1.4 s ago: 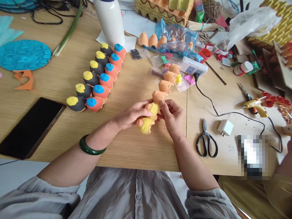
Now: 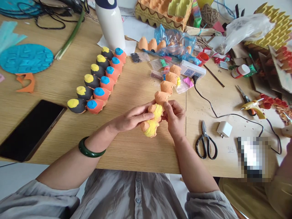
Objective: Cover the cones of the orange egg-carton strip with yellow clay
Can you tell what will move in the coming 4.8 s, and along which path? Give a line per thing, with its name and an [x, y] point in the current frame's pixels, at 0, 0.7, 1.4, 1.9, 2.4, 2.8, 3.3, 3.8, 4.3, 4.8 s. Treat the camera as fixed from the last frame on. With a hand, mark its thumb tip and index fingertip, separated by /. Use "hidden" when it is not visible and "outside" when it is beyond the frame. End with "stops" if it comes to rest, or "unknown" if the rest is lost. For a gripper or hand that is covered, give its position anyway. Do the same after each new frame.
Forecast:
left hand: [156, 114]/[167, 105] [153, 114]/[165, 103] [153, 114]/[164, 101] [151, 113]/[163, 99] [156, 116]/[163, 100] [157, 118]/[161, 100] [157, 116]/[160, 104] [157, 121]/[162, 105] [158, 120]/[164, 104] [159, 116]/[162, 101]
right hand: [164, 102]/[164, 110] [166, 100]/[164, 110] [164, 102]/[163, 110] [165, 101]/[163, 108] [161, 104]/[160, 111] [159, 104]/[159, 112] [155, 103]/[162, 115] [156, 103]/[162, 115] [158, 103]/[163, 115] [163, 107]/[162, 118]

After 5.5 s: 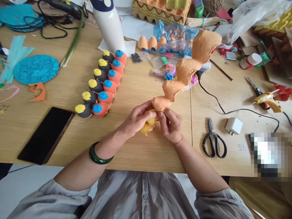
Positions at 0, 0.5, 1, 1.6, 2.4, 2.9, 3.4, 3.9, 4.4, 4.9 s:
orange egg-carton strip partly covered in yellow clay: [166, 98] [166, 96] [169, 95] [168, 97] [162, 97] [156, 97] stops
small piece of yellow clay: hidden hidden hidden hidden hidden hidden hidden [170, 98] [161, 108] [160, 106]
left hand: [159, 111]/[164, 104] [155, 108]/[165, 104] [158, 115]/[166, 102] [159, 113]/[165, 104] [155, 108]/[157, 109] [154, 104]/[155, 102] [151, 105]/[150, 102] [148, 100]/[151, 96] [159, 110]/[162, 107] [154, 105]/[157, 107]
right hand: [160, 113]/[163, 122] [161, 110]/[162, 119] [165, 108]/[164, 116] [163, 110]/[165, 119] [159, 111]/[162, 119] [158, 104]/[156, 107] [164, 104]/[163, 100] [169, 98]/[168, 94] [164, 104]/[156, 98] [158, 109]/[157, 105]

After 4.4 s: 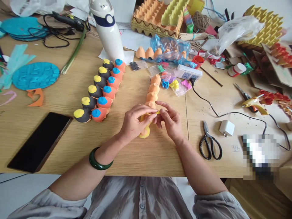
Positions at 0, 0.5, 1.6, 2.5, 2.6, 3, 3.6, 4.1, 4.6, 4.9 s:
orange egg-carton strip partly covered in yellow clay: [151, 103] [151, 103] [151, 103] [151, 103] [151, 103] [151, 103] [149, 103] [150, 102] [156, 99] [156, 99]
left hand: [157, 114]/[159, 110] [152, 109]/[154, 111] [154, 112]/[157, 111] [154, 112]/[156, 113] [154, 111]/[155, 111] [152, 106]/[150, 103] [154, 107]/[151, 107] [150, 104]/[149, 105] [156, 115]/[159, 114] [155, 116]/[158, 115]
right hand: [161, 108]/[154, 103] [155, 112]/[155, 109] [156, 110]/[155, 114] [155, 110]/[155, 115] [155, 110]/[155, 114] [159, 108]/[158, 106] [150, 117]/[158, 124] [153, 113]/[160, 118] [160, 108]/[166, 114] [160, 108]/[166, 113]

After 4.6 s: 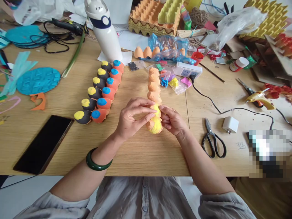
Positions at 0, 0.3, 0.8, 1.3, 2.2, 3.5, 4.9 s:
left hand: [155, 113]/[158, 113] [154, 115]/[157, 114] [153, 115]/[158, 113] [154, 116]/[154, 115] [153, 117]/[152, 97] [155, 117]/[154, 102] [156, 119]/[156, 106]
right hand: [159, 106]/[166, 112] [159, 106]/[166, 112] [158, 106]/[165, 112] [157, 107]/[165, 113] [156, 107]/[162, 114] [155, 108]/[160, 115] [152, 108]/[155, 117]

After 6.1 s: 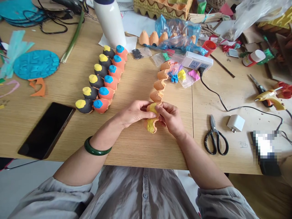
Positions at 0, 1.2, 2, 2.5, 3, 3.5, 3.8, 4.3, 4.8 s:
orange egg-carton strip partly covered in yellow clay: [156, 97] [158, 90] [158, 90] [158, 90] [158, 90] [159, 90] [160, 89] [160, 92] [160, 92]
left hand: [160, 117]/[159, 110] [160, 109]/[159, 102] [160, 108]/[159, 99] [161, 107]/[160, 94] [160, 104]/[160, 93] [160, 105]/[160, 94] [161, 108]/[163, 94] [162, 114]/[160, 99] [161, 111]/[158, 102]
right hand: [155, 103]/[157, 114] [163, 97]/[164, 110] [167, 95]/[165, 105] [166, 96]/[163, 104] unknown

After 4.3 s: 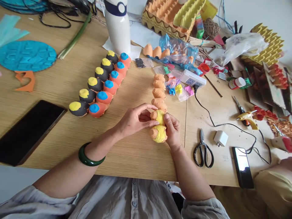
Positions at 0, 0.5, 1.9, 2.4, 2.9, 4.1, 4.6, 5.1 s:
left hand: [159, 125]/[158, 111] [159, 123]/[156, 113] [159, 121]/[161, 107] [159, 123]/[160, 108] [158, 123]/[160, 109] [159, 125]/[156, 113] [156, 125]/[158, 111] [159, 122]/[162, 106]
right hand: [165, 113]/[163, 126] [163, 113]/[161, 126] [163, 112]/[163, 125] [163, 112]/[163, 125] [166, 110]/[162, 121] [159, 114]/[156, 125] [164, 112]/[161, 124] [167, 107]/[162, 118]

